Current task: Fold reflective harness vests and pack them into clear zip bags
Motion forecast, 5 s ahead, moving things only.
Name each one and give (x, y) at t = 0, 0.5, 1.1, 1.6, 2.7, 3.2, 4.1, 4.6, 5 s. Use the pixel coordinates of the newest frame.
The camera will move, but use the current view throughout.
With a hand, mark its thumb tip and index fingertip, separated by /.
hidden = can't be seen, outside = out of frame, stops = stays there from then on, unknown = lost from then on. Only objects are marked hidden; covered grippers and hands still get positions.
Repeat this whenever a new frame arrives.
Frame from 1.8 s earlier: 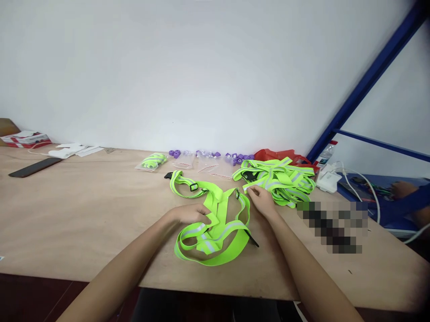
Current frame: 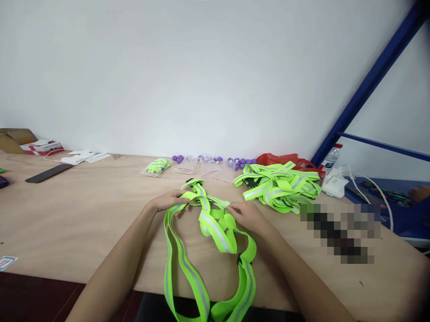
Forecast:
neon green reflective harness vest: (212, 233) (206, 229) (201, 242) (199, 245) (203, 237) (214, 242) (212, 234) (208, 241) (207, 237)
left hand: (192, 200)/(193, 202) (175, 179)/(173, 179) (196, 190)/(196, 189) (189, 183)/(189, 179) (172, 173)/(171, 174) (205, 235)/(197, 225) (173, 175)/(167, 178) (186, 187)/(182, 181) (185, 181)/(180, 174)
right hand: (227, 207)/(226, 215) (229, 212)/(224, 207) (225, 211)/(224, 215) (220, 238)/(204, 235) (245, 196)/(255, 206) (248, 188)/(254, 199) (243, 189)/(252, 187) (240, 194)/(242, 182) (236, 196)/(236, 185)

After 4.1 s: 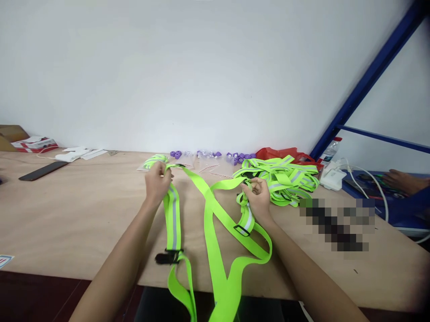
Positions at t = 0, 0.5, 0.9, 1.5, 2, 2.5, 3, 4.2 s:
neon green reflective harness vest: (210, 228) (206, 236) (206, 231) (202, 232) (204, 222) (202, 206) (197, 209) (195, 206)
left hand: (170, 171)/(164, 174) (184, 182)/(180, 177) (183, 177)/(178, 170) (205, 207)/(206, 195) (204, 232)/(213, 213) (219, 181)/(222, 191) (206, 182)/(205, 185) (175, 175)/(175, 177)
right hand: (241, 184)/(250, 181) (238, 189)/(240, 176) (234, 190)/(234, 179) (229, 192)/(229, 187) (240, 188)/(233, 180) (226, 201)/(218, 186) (243, 192)/(236, 188) (241, 198)/(239, 190)

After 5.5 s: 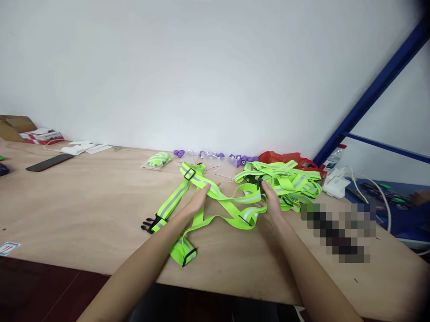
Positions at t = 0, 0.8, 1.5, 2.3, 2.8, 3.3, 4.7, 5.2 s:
neon green reflective harness vest: (202, 206) (203, 207) (207, 204) (207, 205) (211, 205) (215, 205) (204, 213) (203, 212)
left hand: (211, 183)/(221, 184) (201, 177)/(208, 177) (236, 229)/(241, 216) (227, 220)/(236, 214) (218, 222)/(235, 231) (222, 224)/(231, 227) (170, 211)/(169, 203) (156, 228)/(153, 218)
right hand: (260, 181)/(258, 181) (257, 187)/(262, 185) (265, 184)/(272, 184) (277, 185)/(274, 183) unknown

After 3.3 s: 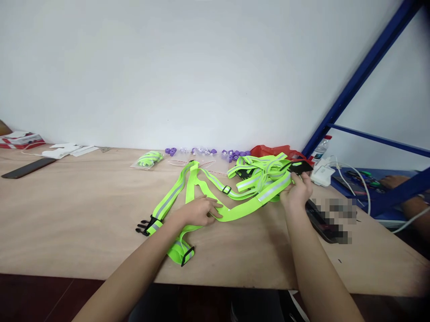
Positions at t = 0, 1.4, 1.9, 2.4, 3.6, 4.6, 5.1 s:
neon green reflective harness vest: (208, 201) (196, 209) (195, 208) (197, 207) (203, 202) (210, 206) (210, 212)
left hand: (215, 220)/(224, 222) (162, 210)/(160, 202) (148, 228)/(145, 219) (127, 215)/(124, 213) (132, 179)/(131, 175) (159, 236)/(166, 218) (146, 240)/(153, 227)
right hand: (290, 172)/(300, 174) (241, 218)/(237, 215) (254, 222)/(253, 203) (268, 234)/(264, 223) (272, 231)/(269, 217) (273, 234)/(270, 219) (279, 245)/(274, 228)

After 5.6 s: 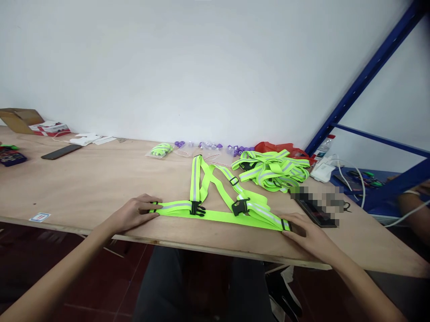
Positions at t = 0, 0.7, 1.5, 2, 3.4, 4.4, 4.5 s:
neon green reflective harness vest: (216, 197) (215, 195) (222, 201) (221, 203) (223, 202) stops
left hand: (157, 213)/(165, 208) (196, 217)/(200, 198) (209, 220)/(208, 202) (210, 224)/(209, 206) (215, 224)/(214, 206) (217, 229)/(215, 208) (217, 229)/(215, 209)
right hand: (281, 229)/(275, 216) (249, 208)/(246, 192) (247, 217)/(247, 207) (243, 219)/(243, 208) (246, 221)/(247, 209) (237, 227)/(237, 215) (236, 227)/(236, 215)

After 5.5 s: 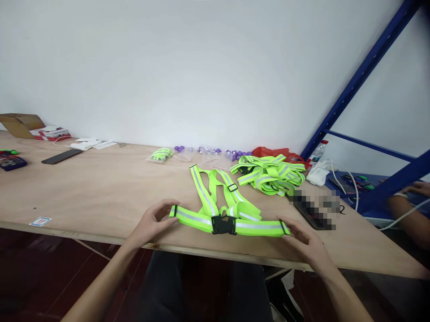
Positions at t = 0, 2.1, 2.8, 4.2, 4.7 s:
left hand: (180, 216)/(182, 203) (180, 223)/(188, 209) (168, 225)/(177, 215) (250, 259)/(249, 230) (247, 260)/(250, 235)
right hand: (281, 232)/(276, 218) (294, 226)/(284, 216) (273, 235)/(265, 225) (261, 204)/(258, 206) (243, 202)/(251, 201)

